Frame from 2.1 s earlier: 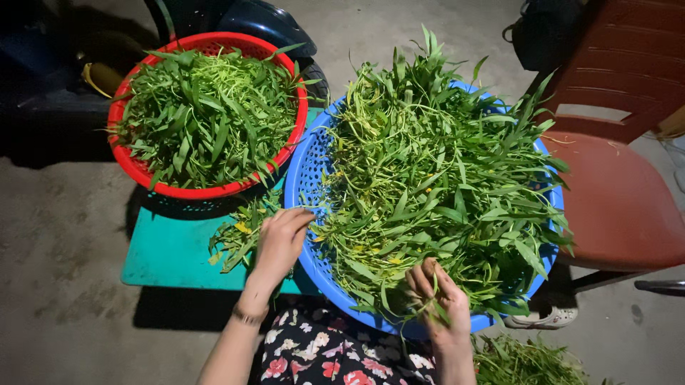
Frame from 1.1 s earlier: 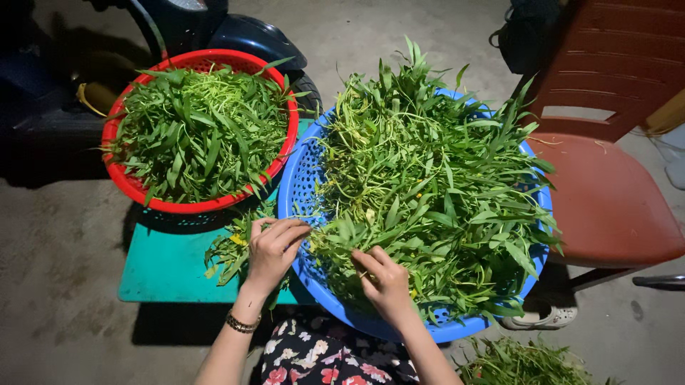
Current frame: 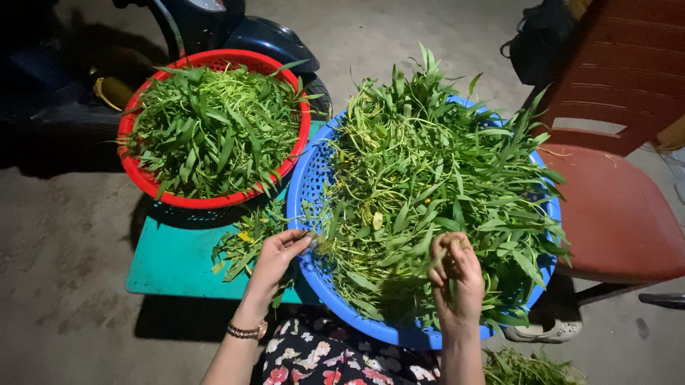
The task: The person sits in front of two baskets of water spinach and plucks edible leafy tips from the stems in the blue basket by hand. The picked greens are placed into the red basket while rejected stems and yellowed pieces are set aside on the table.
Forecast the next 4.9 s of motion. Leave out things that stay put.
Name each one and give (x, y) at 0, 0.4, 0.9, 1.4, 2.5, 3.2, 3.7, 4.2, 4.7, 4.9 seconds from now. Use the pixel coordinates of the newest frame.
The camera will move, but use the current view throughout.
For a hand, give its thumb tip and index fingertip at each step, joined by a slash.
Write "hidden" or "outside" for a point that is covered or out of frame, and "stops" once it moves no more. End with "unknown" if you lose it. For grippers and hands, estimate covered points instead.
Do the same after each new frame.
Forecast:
handful of water spinach tips: (449, 281) (413, 287) (375, 283) (385, 287) (400, 299) (373, 280) (344, 272) (383, 272) (372, 277) (374, 277)
left hand: (310, 239)/(313, 236) (306, 239)/(306, 227) (365, 272)/(362, 266) (352, 281)/(356, 274) (284, 241)/(272, 221) (291, 253)/(289, 244) (311, 265)/(308, 256) (269, 239)/(261, 219) (354, 274)/(356, 268) (339, 261)/(340, 259)
right hand: (458, 241)/(451, 243) (417, 244)/(407, 249) (381, 258)/(377, 257) (396, 253)/(388, 253) (407, 262)/(399, 269) (351, 274)/(348, 266) (333, 262)/(331, 254) (385, 242)/(383, 239) (375, 260)/(372, 257) (381, 256)/(377, 255)

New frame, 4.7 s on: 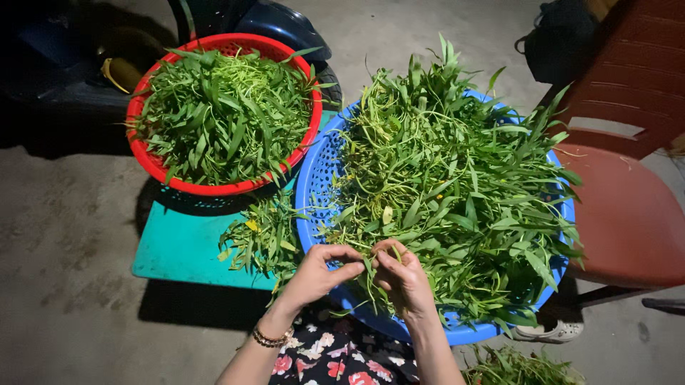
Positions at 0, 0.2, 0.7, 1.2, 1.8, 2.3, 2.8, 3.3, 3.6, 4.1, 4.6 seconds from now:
handful of water spinach tips: (379, 272) (381, 271) (409, 283) (423, 293) (421, 292) (413, 298) (412, 301) (410, 300) (415, 295) (433, 307) (421, 306)
wilted water spinach sprig: hidden hidden hidden hidden hidden (327, 233) (326, 231) (270, 218) hidden hidden hidden
left hand: (361, 267)/(363, 262) (346, 254)/(347, 252) (301, 239)/(299, 223) (322, 219)/(323, 203) (271, 214)/(268, 192) (322, 243)/(318, 236) (324, 230)/(323, 227) (291, 235)/(291, 230) (259, 242)/(243, 224) (355, 232)/(357, 225) (354, 233)/(359, 216)
right hand: (382, 255)/(380, 251) (389, 250)/(384, 249) (426, 258)/(418, 252) (418, 274)/(415, 268) (412, 274)/(405, 272) (414, 271)/(401, 269) (412, 274)/(399, 272) (405, 272)/(393, 269) (415, 277)/(403, 273) (424, 286)/(418, 281) (415, 282)/(409, 276)

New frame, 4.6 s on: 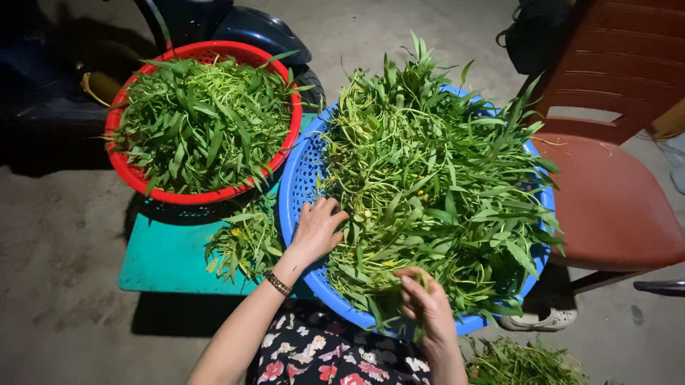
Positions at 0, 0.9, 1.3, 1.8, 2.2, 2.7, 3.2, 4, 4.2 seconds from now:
handful of water spinach tips: (412, 302) (402, 280) (369, 281) (415, 289) (400, 280) (416, 289) (444, 314) (423, 312) (417, 311)
left hand: (342, 233)/(346, 217) (330, 256)/(333, 247) (330, 270)/(337, 270) (338, 245)/(340, 236) (376, 274)/(377, 265) (299, 231)/(298, 225) (346, 271)/(349, 264) (323, 280)/(326, 275) (320, 276)/(323, 267)
right hand: (404, 279)/(399, 273) (388, 270)/(385, 256) (368, 277)/(363, 260) (416, 265)/(409, 268) (395, 271)/(390, 271) (421, 265)/(415, 262) (451, 290)/(445, 293) (401, 308)/(403, 307) (392, 305)/(391, 303)

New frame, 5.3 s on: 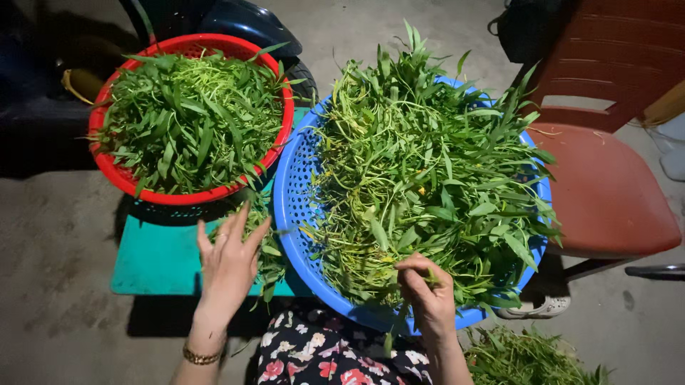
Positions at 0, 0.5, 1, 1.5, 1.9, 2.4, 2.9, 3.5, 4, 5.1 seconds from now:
handful of water spinach tips: (415, 289) (398, 295) (470, 324) (507, 331) (426, 293) (373, 282) (508, 312) (402, 301) (438, 273) (474, 288)
left hand: (252, 247)/(265, 218) (368, 279)/(371, 271) (251, 237)/(242, 215) (326, 240)/(330, 234) (307, 249)/(308, 244) (316, 262)/(317, 258) (327, 248)/(331, 230) (354, 273)/(362, 267) (304, 272)/(304, 253) (263, 238)/(260, 220)
right hand: (407, 273)/(399, 268) (388, 296)/(381, 290) (454, 323)/(448, 317) (537, 324)/(516, 334) (404, 288)/(403, 282) (366, 269)/(363, 259) (557, 291)/(547, 292) (381, 300)/(377, 281) (421, 263)/(417, 255) (496, 275)/(487, 275)

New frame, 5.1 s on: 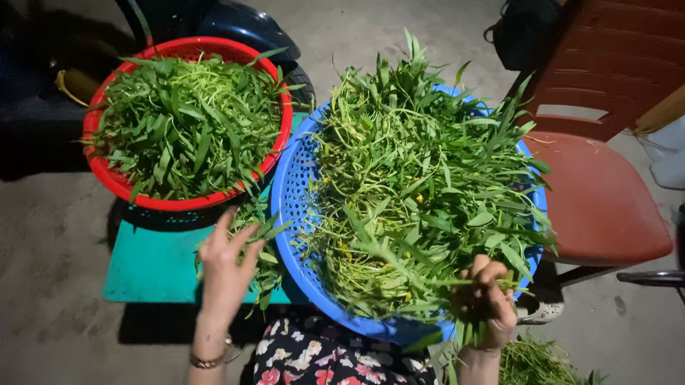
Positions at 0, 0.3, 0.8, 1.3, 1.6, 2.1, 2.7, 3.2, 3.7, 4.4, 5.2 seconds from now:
handful of water spinach tips: (471, 295) (425, 301) (411, 306) (434, 322) (438, 316) (382, 303) (379, 280) (302, 221) (279, 226) (285, 236) (275, 240)
thin stem with yellowed leaf: hidden hidden hidden hidden (340, 249) (340, 249) (338, 251) (248, 285) (243, 285) (239, 286) (238, 282)
left hand: (260, 243)/(258, 226) (366, 281)/(377, 271) (387, 304)/(386, 296) (279, 248)/(272, 240) (316, 251)/(318, 244) (320, 253)/(319, 246) (321, 267)/(320, 262) (233, 267)/(236, 261) (235, 268)/(241, 263) (248, 264)/(256, 261) (236, 276)/(234, 272)
right hand: (493, 283)/(484, 283) (434, 297)/(427, 299) (420, 292)/(411, 293) (467, 295)/(452, 297) (458, 288)/(446, 296) (367, 297)/(360, 278) (362, 274)/(363, 259) (282, 226)/(283, 224) (273, 233)/(274, 215) (283, 246)/(274, 228) (285, 246)/(261, 229)

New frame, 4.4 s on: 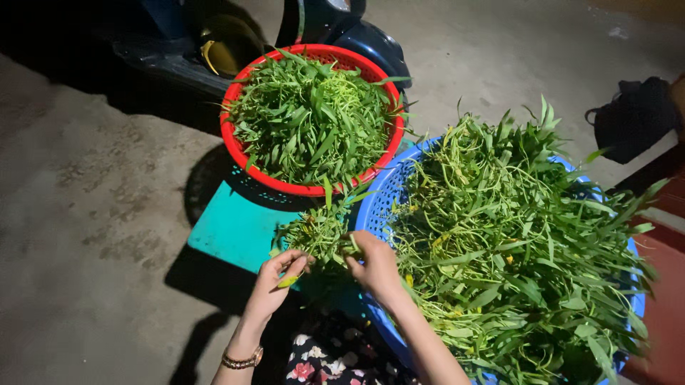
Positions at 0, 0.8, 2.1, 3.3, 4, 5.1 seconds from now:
handful of water spinach tips: (351, 248) (340, 248) (326, 255) (377, 234) (360, 180) hidden
left hand: (305, 260)/(312, 260) (298, 269)/(296, 264) (293, 264)/(292, 260) (387, 256)/(372, 229) (366, 194)/(366, 184) (352, 108)/(341, 68)
right hand: (345, 256)/(344, 237) (347, 258)/(333, 233) (318, 256)/(313, 247) (419, 222)/(389, 208) (433, 246)/(400, 226) (422, 283)/(403, 269)

